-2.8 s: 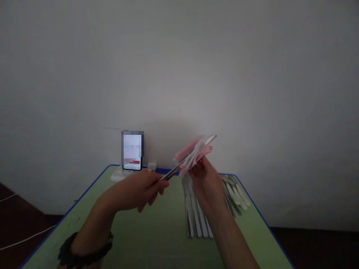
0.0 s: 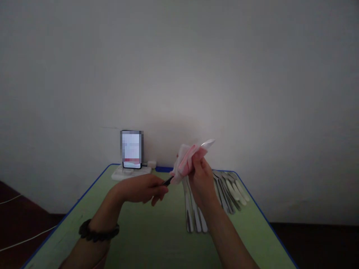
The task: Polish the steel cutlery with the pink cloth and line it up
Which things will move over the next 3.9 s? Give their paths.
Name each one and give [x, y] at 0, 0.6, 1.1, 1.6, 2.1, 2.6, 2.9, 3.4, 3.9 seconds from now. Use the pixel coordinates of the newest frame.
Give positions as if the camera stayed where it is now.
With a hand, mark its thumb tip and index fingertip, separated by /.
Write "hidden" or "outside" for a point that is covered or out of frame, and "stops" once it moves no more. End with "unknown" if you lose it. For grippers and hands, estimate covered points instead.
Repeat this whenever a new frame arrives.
steel table knife: [186, 164] [171, 173] [157, 178] [156, 185] [156, 189] [156, 189] [153, 185] [148, 191] [146, 180]
pink and white cloth: hidden [165, 174] [154, 188] [153, 198] [152, 201] [152, 201] [149, 202] [146, 204] [142, 190]
left hand: [170, 190]/[161, 202] [153, 159]/[155, 160] [154, 157]/[159, 158] [157, 156]/[163, 149] [158, 161]/[167, 157] [159, 160]/[166, 149] [158, 162]/[162, 154] [154, 162]/[154, 164] [148, 164]/[154, 162]

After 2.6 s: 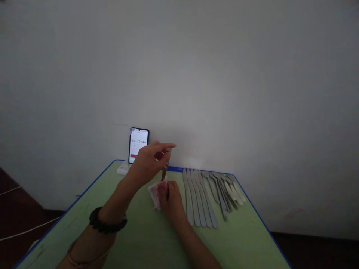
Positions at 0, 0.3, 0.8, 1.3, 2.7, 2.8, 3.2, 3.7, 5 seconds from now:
steel table knife: [163, 180] [161, 176] [156, 180] [157, 169] [163, 172] [160, 173] [164, 168] [163, 172] [169, 172]
pink and white cloth: [157, 193] [155, 193] [153, 195] [152, 178] [160, 186] [156, 185] [161, 173] [158, 181] [167, 181]
left hand: [170, 152]/[175, 144] [169, 153]/[171, 148] [166, 153]/[165, 155] [161, 154]/[165, 153] [168, 152]/[174, 147] [165, 147]/[170, 143] [168, 149]/[172, 146] [168, 148]/[171, 145] [164, 160]/[149, 170]
right hand: [162, 187]/[161, 187] [159, 186]/[158, 186] [157, 188]/[155, 189] [156, 170]/[156, 173] [161, 173]/[157, 179] [159, 176]/[154, 183] [160, 166]/[156, 170] [159, 178]/[156, 184] [159, 179]/[166, 180]

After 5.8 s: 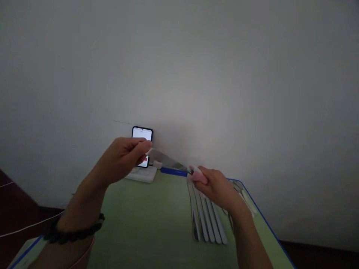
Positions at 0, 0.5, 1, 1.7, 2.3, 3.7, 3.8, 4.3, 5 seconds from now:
steel table knife: [187, 170] [185, 179] [181, 179] [188, 180] [183, 182] [187, 186] [187, 186] [186, 172] [197, 172]
pink and white cloth: [197, 176] [187, 184] [179, 184] [190, 186] [180, 186] [188, 203] [188, 205] [197, 189] [197, 184]
left hand: [154, 143]/[142, 160] [169, 159]/[156, 176] [175, 163]/[160, 175] [175, 161]/[160, 176] [179, 167]/[164, 180] [172, 170]/[170, 174] [178, 175]/[175, 177] [167, 148]/[165, 152] [181, 146]/[180, 152]
right hand: [196, 181]/[200, 185] [185, 188]/[187, 191] [172, 186]/[176, 187] [184, 186]/[186, 188] [173, 188]/[174, 185] unknown

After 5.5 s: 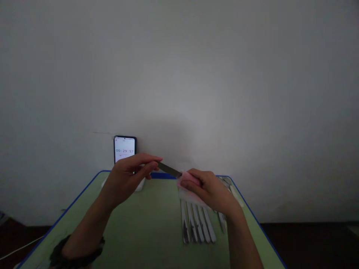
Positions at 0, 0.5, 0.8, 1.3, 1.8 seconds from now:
steel table knife: [185, 177] [183, 175] [181, 181] [178, 187] [177, 182]
pink and white cloth: [190, 188] [187, 189] [184, 195] [176, 196] [175, 195]
left hand: [157, 163]/[160, 159] [161, 162]/[160, 160] [162, 166]/[162, 166] [161, 171]/[162, 177] [163, 170]/[167, 171]
right hand: [180, 181]/[188, 188] [179, 178]/[190, 187] [175, 181]/[182, 192] [168, 185]/[172, 194] [166, 182]/[173, 192]

